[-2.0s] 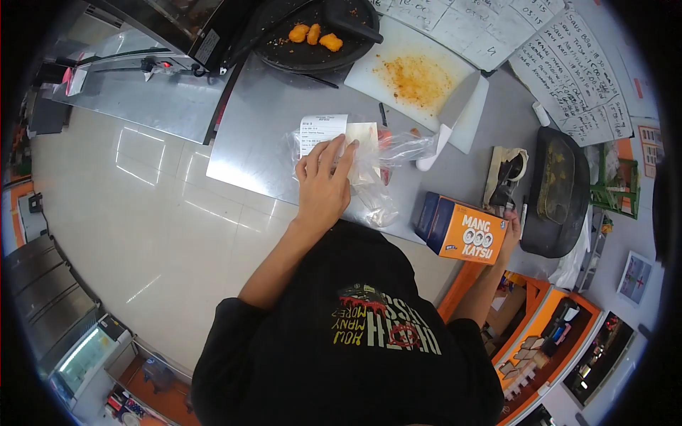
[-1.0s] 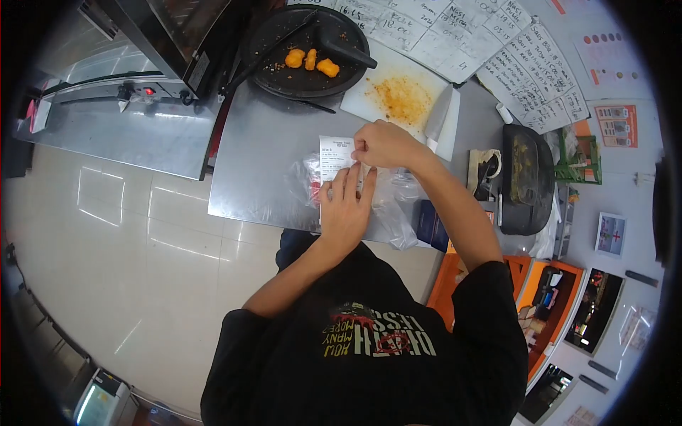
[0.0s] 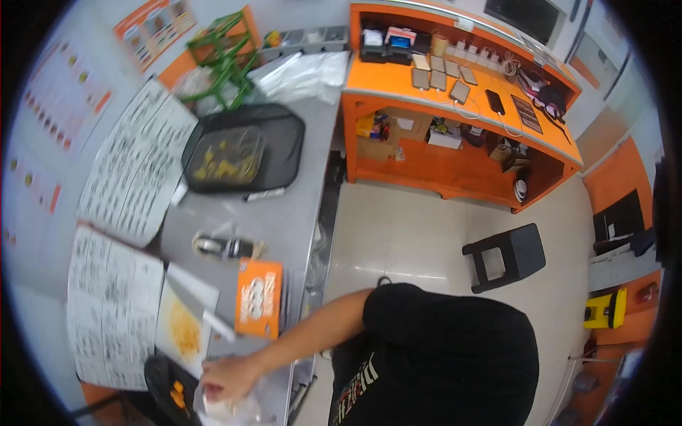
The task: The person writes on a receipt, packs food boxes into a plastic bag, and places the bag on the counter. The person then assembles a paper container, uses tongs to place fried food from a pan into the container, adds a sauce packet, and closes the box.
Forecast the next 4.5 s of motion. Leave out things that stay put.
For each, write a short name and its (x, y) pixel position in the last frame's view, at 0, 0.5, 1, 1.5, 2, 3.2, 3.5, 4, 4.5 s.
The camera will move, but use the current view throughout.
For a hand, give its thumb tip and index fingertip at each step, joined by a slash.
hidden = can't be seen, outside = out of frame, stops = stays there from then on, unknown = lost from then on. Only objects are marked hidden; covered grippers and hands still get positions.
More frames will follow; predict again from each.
clear plastic bag of food boxes with receipt: (229, 405) (321, 192) (338, 75) (312, 37) (304, 48) (359, 79) (365, 73) stops
left hand: (223, 371)/(221, 358) (300, 168)/(297, 166) (335, 57)/(334, 60) (322, 28)/(318, 35) (314, 35)/(306, 45) (333, 47)/(330, 52) (343, 46)/(341, 50) (354, 50)/(342, 51) (346, 49)/(342, 50)
right hand: (215, 399)/(218, 388) (345, 121)/(337, 119) (415, 47)/(416, 47) (398, 36)/(401, 38) (400, 38)/(398, 41) (402, 39)/(400, 43) (398, 23)/(390, 26) (398, 25)/(392, 28) (413, 31)/(409, 32)

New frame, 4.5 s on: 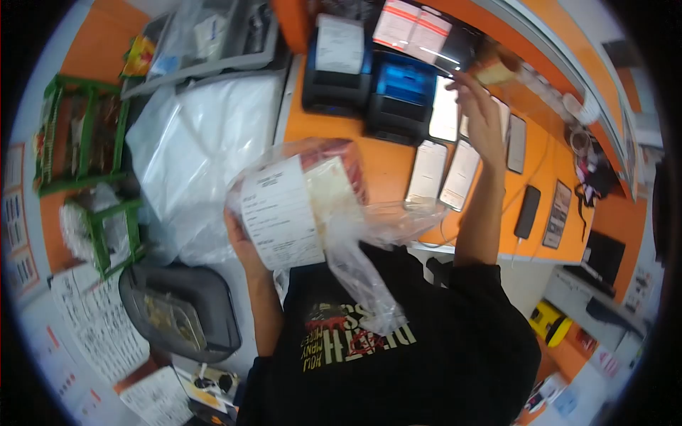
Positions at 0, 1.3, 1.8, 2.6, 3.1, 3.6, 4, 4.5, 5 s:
clear plastic bag of food boxes with receipt: (302, 204) (316, 180) (341, 190) (587, 29) hidden hidden hidden hidden hidden
left hand: (246, 209)/(239, 186) (284, 191)/(278, 172) (305, 192)/(301, 178) (297, 363)/(321, 333) outside outside outside (319, 425)/(327, 423) outside
right hand: (463, 88)/(450, 75) (397, 115)/(389, 105) (371, 165)/(385, 148) unknown

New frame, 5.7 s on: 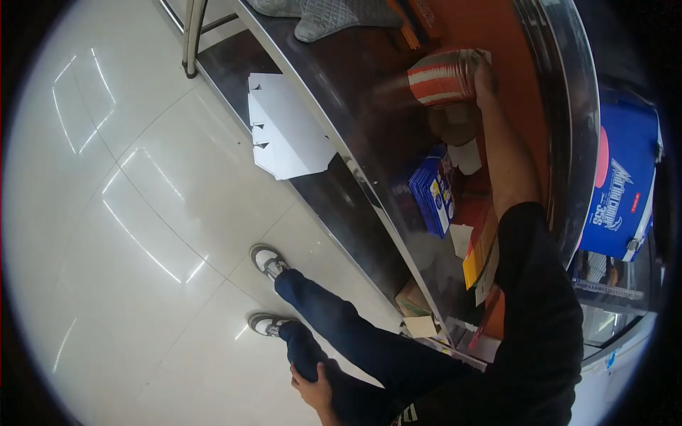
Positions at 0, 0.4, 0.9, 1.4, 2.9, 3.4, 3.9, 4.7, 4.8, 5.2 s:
white and orange paper clamshell box: (475, 75) (475, 88) outside (506, 396) (511, 373) (511, 375) (519, 368) (520, 360) stops
black tongs: hidden hidden hidden hidden (525, 348) (516, 367) (521, 365) (512, 377) (512, 378) (522, 364)
fried nugget: hidden hidden hidden hidden (523, 350) (523, 350) (524, 349) (515, 364) (498, 357) (498, 358)
left hand: (322, 366)/(291, 365) (318, 368)/(287, 367) outside (515, 382)/(509, 377) (514, 365)/(508, 362) (518, 370)/(509, 366) (520, 360)/(515, 359) (522, 350)/(517, 351) stops
right hand: (481, 56)/(480, 60) (472, 80)/(475, 67) outside (485, 409)/(485, 408) (519, 353)/(523, 348) (515, 371)/(512, 369) (513, 373)/(517, 369) (506, 388)/(508, 382) (506, 388)/(508, 381) (516, 372)/(521, 366)

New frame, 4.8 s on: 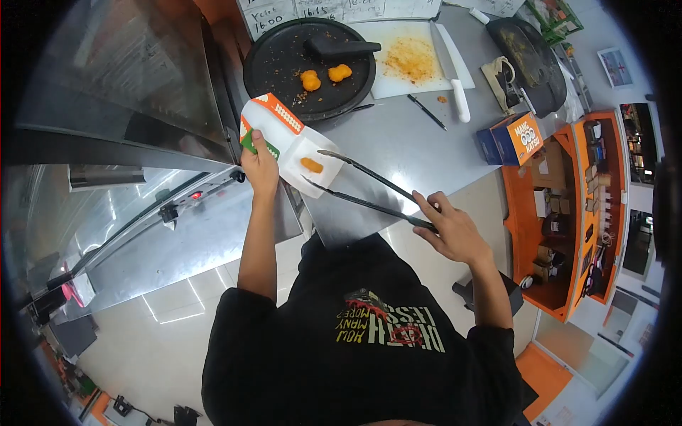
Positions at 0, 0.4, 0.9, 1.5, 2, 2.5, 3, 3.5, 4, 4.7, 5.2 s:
black tongs: (375, 194) (408, 89) (404, 70) (393, 102) (371, 98) (385, 125) (384, 110) (396, 89) (393, 72) (406, 92) (403, 84)
fried nugget: (311, 165) (301, 174) stops
fried nugget: (339, 72) (339, 72) (346, 76) (319, 187) (324, 183) (323, 182) (322, 183) stops
fried nugget: (310, 80) (310, 80) (310, 80) (310, 80) (330, 81) (320, 100) (331, 96) (329, 99) (339, 75) (347, 86) (353, 79)
right hand: (421, 227)/(419, 193) (452, 120)/(445, 85) (456, 91)/(440, 66) (440, 133)/(428, 101) (412, 129)/(405, 102) (434, 157)/(430, 122) (432, 141)/(421, 109) (448, 103)/(426, 74) (442, 92)/(424, 68) (456, 118)/(442, 88) (456, 109)/(440, 83)

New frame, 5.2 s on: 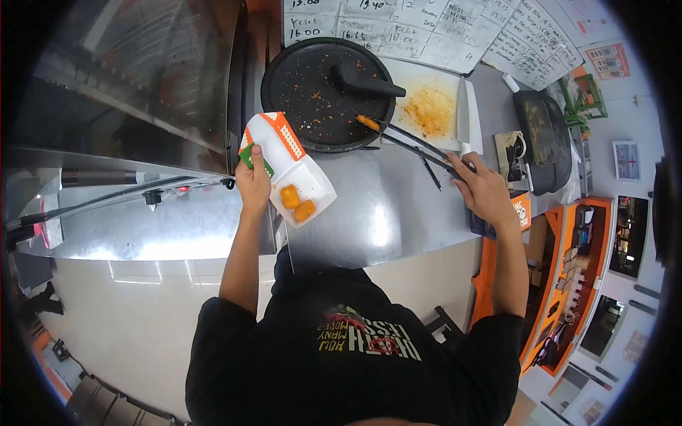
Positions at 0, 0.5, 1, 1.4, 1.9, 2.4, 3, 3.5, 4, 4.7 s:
white and orange paper clamshell box: (287, 169) (285, 170) (296, 194) (295, 203) (392, 192) (396, 184) stops
black tongs: (416, 145) (365, 207) (296, 106) hidden hidden hidden hidden hidden hidden (317, 99)
fried nugget: (290, 196) (283, 197) (292, 213) (298, 228) (403, 220) hidden hidden hidden hidden (405, 215)
fried nugget: (305, 211) (300, 211) (308, 230) (311, 245) (409, 238) hidden hidden hidden hidden (415, 215)
fried nugget: (369, 124) (310, 195) (315, 204) (315, 218) (412, 216) hidden hidden hidden hidden (436, 213)
sauce packet: hidden hidden hidden hidden hidden hidden (595, 139) (580, 131) (605, 137) (556, 253)
left hand: (255, 147)/(265, 151) (257, 148)/(267, 157) (269, 189)/(277, 187) (279, 202)/(286, 207) (391, 185)/(390, 186) (403, 213)/(385, 207) (521, 174)/(513, 171) (519, 213)/(511, 216) (510, 226)/(506, 229) (473, 308)/(464, 304)
right hand: (457, 182)/(451, 153) (414, 237)/(405, 208) (324, 153)/(337, 122) (301, 141)/(348, 110) (471, 310)/(475, 277) (572, 288)/(571, 266) (598, 142)/(598, 140) (582, 133)/(581, 130) (606, 136)/(604, 135) (558, 248)/(557, 246)

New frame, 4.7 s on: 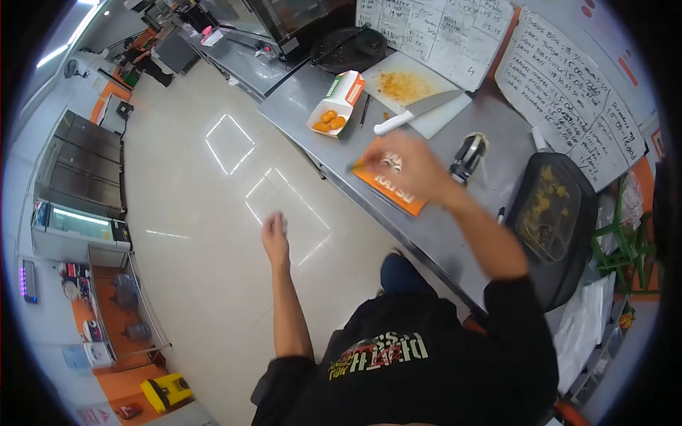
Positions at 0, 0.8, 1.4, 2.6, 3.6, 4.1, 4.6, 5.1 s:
white and orange paper clamshell box: (337, 104) (344, 108) (329, 125) (330, 127) (336, 126) (333, 127) (334, 109) (385, 139)
sauce packet: (359, 164) (329, 101) hidden hidden hidden hidden hidden hidden
left hand: (279, 216)/(283, 214) (337, 88)/(338, 68) (303, 114)/(309, 108) (315, 121)/(330, 110) (314, 137)/(334, 115) (314, 133)/(328, 111) (330, 120)/(335, 95) (377, 153)/(387, 125)
right hand: (372, 170)/(369, 159) (344, 88)/(355, 78) (331, 119)/(332, 109) (325, 137)/(329, 137) (305, 138)/(309, 137) (321, 141)/(326, 126) (462, 172)/(466, 179) (453, 191)/(452, 191)

